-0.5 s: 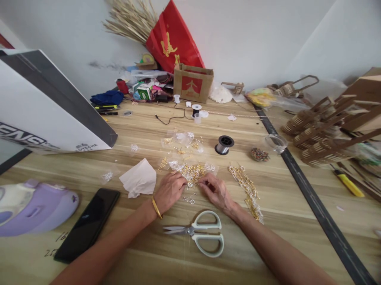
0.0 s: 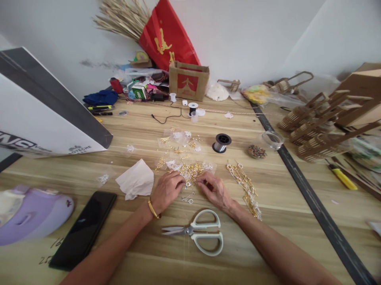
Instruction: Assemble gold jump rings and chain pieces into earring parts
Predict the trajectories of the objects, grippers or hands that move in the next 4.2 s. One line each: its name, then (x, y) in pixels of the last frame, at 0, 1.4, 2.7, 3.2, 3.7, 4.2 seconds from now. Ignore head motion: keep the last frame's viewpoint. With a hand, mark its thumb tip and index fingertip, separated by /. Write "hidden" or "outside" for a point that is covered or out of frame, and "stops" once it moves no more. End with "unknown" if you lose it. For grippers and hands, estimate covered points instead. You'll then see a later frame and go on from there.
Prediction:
left hand: (185, 183)/(187, 186) (192, 188)/(191, 186) (195, 191)/(194, 190) stops
right hand: (199, 184)/(197, 185) (199, 192)/(196, 194) (197, 192)/(196, 194) (200, 191)/(195, 192) (203, 188)/(198, 188) (196, 192)/(193, 192)

